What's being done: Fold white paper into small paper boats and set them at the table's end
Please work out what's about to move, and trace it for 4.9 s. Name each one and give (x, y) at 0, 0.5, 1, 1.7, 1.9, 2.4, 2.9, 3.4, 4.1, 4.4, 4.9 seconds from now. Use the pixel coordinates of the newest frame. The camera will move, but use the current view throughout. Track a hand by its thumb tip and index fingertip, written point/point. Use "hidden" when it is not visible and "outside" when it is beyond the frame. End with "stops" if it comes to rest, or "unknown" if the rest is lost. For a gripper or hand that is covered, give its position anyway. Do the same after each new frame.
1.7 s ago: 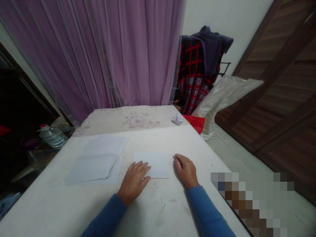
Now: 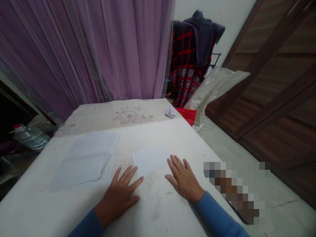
folded white paper sheet: (151, 161) (151, 161) (151, 161) (153, 157) (153, 156) (154, 164) (147, 174) (141, 155) (143, 153) (145, 162) (154, 162)
left hand: (139, 198)/(144, 179) (139, 188)/(143, 181) (135, 187)/(138, 184) (148, 168)/(150, 172) (145, 163)/(146, 166) (129, 165)/(134, 166) (135, 159)/(141, 157) (136, 144)/(135, 140) (150, 178)/(148, 163) (144, 173)/(145, 169) (138, 172)/(141, 166)
right hand: (168, 175)/(167, 160) (152, 191)/(148, 175) (170, 173)/(170, 161) (175, 171)/(174, 159) (177, 172)/(174, 160) (172, 174)/(176, 156) (165, 171)/(158, 162) (167, 162)/(163, 148) (149, 156)/(144, 154) (138, 152)/(135, 152) (147, 142)/(148, 142)

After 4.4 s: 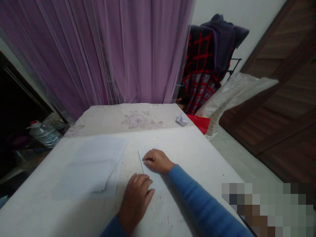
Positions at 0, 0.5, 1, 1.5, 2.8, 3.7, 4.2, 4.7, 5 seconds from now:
folded white paper sheet: (153, 174) (162, 174) (164, 179) (161, 179) (167, 176) (165, 178) (163, 179) stops
left hand: (152, 189)/(154, 184) (145, 186)/(148, 179) (159, 188)/(159, 175) (155, 175)/(156, 174) (169, 173)/(165, 161) (158, 175)/(155, 163) (153, 176)/(150, 164) stops
right hand: (146, 162)/(143, 161) (156, 151)/(157, 150) (174, 169)/(173, 158) (161, 176)/(159, 164) (174, 168)/(177, 157) (174, 168)/(178, 158) (174, 168)/(178, 158) (167, 173)/(161, 162) (166, 175)/(160, 163)

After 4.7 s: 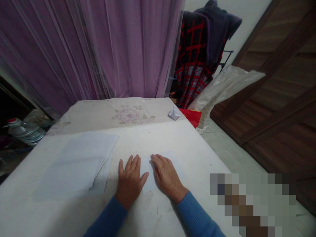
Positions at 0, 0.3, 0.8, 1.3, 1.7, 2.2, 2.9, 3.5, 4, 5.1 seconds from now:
folded white paper sheet: (152, 172) (151, 172) (151, 173) (154, 172) (158, 170) (156, 172) (156, 164) (155, 173) (157, 168) (154, 167)
left hand: (145, 171)/(142, 159) (145, 171)/(142, 159) (145, 171)/(141, 159) (148, 170)/(142, 159) (162, 169)/(155, 156) (140, 165)/(138, 160) (139, 158)/(138, 157) (133, 189)/(145, 174) (144, 174)/(143, 176) (140, 172)/(140, 158)
right hand: (157, 166)/(152, 157) (156, 169)/(151, 157) (163, 164)/(161, 156) (168, 160)/(169, 153) (168, 160)/(169, 153) (168, 161)/(169, 156) (164, 188)/(158, 170) (171, 187)/(161, 182) unknown

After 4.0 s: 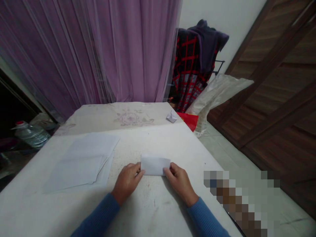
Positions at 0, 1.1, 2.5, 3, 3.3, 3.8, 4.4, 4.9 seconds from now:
folded white paper sheet: (156, 165) (152, 165) (153, 170) stops
left hand: (143, 171)/(142, 173) (140, 169)/(140, 157) (140, 167)/(140, 165) stops

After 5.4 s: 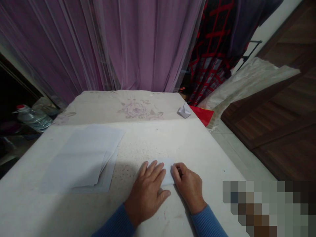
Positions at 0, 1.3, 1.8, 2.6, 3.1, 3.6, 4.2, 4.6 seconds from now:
left hand: (167, 191)/(166, 172) (164, 188)/(164, 170) (161, 186)/(164, 170) (160, 185)/(163, 170) (158, 182)/(163, 169) (157, 181)/(162, 168) stops
right hand: (174, 166)/(174, 168) (175, 166)/(175, 169) (175, 166)/(174, 168) (175, 166)/(175, 168) (174, 168)/(174, 168) (166, 174)/(161, 166) (168, 175)/(165, 175) (163, 179)/(163, 181)

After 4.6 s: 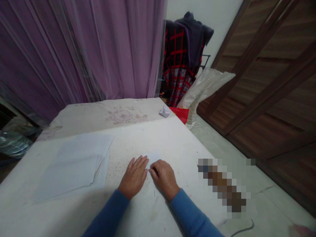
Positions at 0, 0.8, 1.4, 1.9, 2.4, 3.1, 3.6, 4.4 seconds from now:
left hand: (146, 170)/(149, 160) (145, 170)/(149, 160) (147, 169)/(149, 160) (152, 169)/(150, 160) (144, 173)/(148, 161) (143, 174)/(147, 162) (150, 170)/(148, 161) (141, 175)/(147, 162)
right hand: (151, 168)/(152, 171) (167, 162)/(166, 165) (155, 163)/(154, 164) (157, 164)/(155, 165) (157, 164)/(155, 165) (157, 164)/(155, 165) (157, 164)/(155, 165) (158, 168)/(159, 166)

